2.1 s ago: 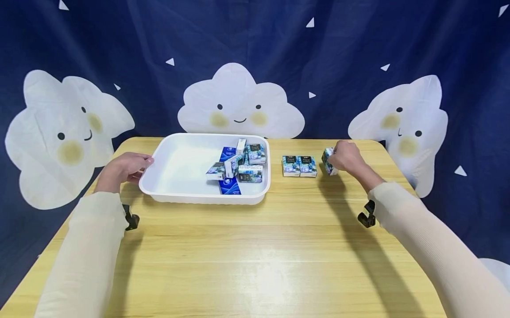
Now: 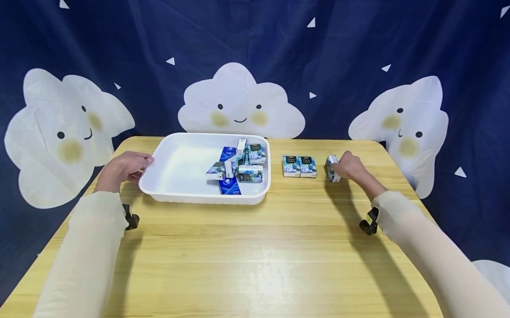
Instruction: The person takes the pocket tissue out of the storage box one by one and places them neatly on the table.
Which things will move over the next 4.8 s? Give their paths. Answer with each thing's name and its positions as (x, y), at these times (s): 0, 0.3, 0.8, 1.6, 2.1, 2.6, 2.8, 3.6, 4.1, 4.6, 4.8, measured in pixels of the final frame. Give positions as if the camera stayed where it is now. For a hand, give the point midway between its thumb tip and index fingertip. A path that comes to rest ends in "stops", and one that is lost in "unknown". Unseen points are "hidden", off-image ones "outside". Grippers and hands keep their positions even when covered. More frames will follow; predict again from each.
right hand: (338, 167) (335, 165) (328, 169) (329, 174) (329, 170) stops

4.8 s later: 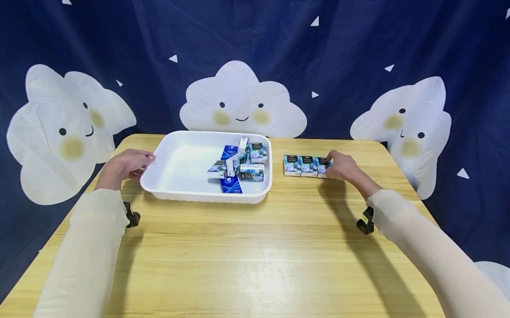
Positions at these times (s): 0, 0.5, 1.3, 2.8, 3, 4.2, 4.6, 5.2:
right hand: (328, 167) (324, 160) (289, 155) (248, 171) stops

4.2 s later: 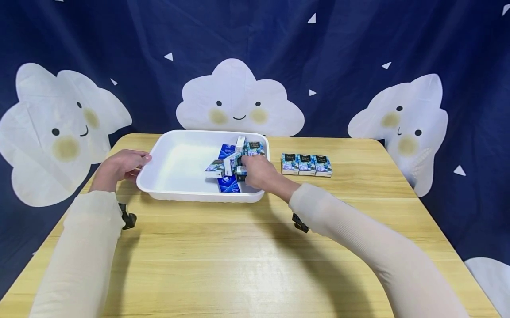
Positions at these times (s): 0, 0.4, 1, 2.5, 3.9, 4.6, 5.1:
blue floral pocket tissue pack: (245, 173) (244, 173) (244, 171) (292, 148) (345, 166) (349, 169) (350, 170)
right hand: (246, 174) (247, 174) (248, 171) (298, 144) (358, 163) (360, 168) (365, 163)

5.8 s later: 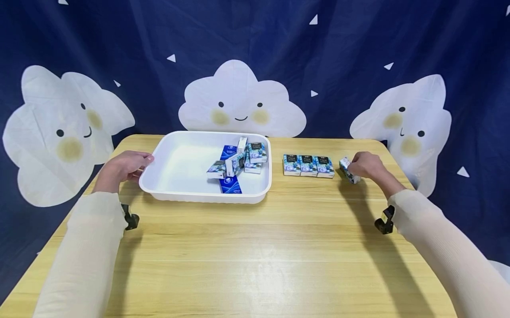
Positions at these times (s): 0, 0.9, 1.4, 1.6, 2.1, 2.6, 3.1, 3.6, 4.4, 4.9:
right hand: (357, 169) (345, 173) (349, 171) (347, 169) (343, 165) (343, 165) (343, 165) (337, 154) (294, 148) (263, 151)

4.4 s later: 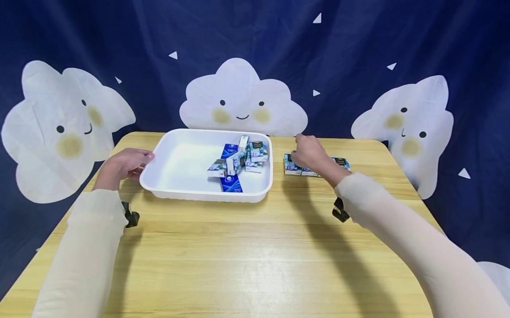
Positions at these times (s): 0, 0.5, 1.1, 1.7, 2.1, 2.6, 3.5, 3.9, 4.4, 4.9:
blue floral pocket tissue pack: (218, 167) (218, 167) (218, 167) hidden hidden hidden (207, 179) stops
right hand: (295, 148) (264, 150) (222, 157) (205, 164) (206, 171) (205, 174) (203, 175) (209, 171) (207, 170) (208, 176)

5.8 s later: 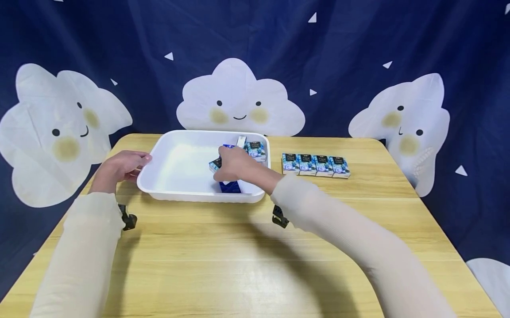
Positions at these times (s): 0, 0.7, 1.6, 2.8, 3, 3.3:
blue floral pocket tissue pack: (218, 166) (251, 143) (318, 139) (360, 164) (360, 168) (360, 169)
right hand: (218, 165) (250, 145) (317, 139) (359, 165) (359, 171) (358, 172)

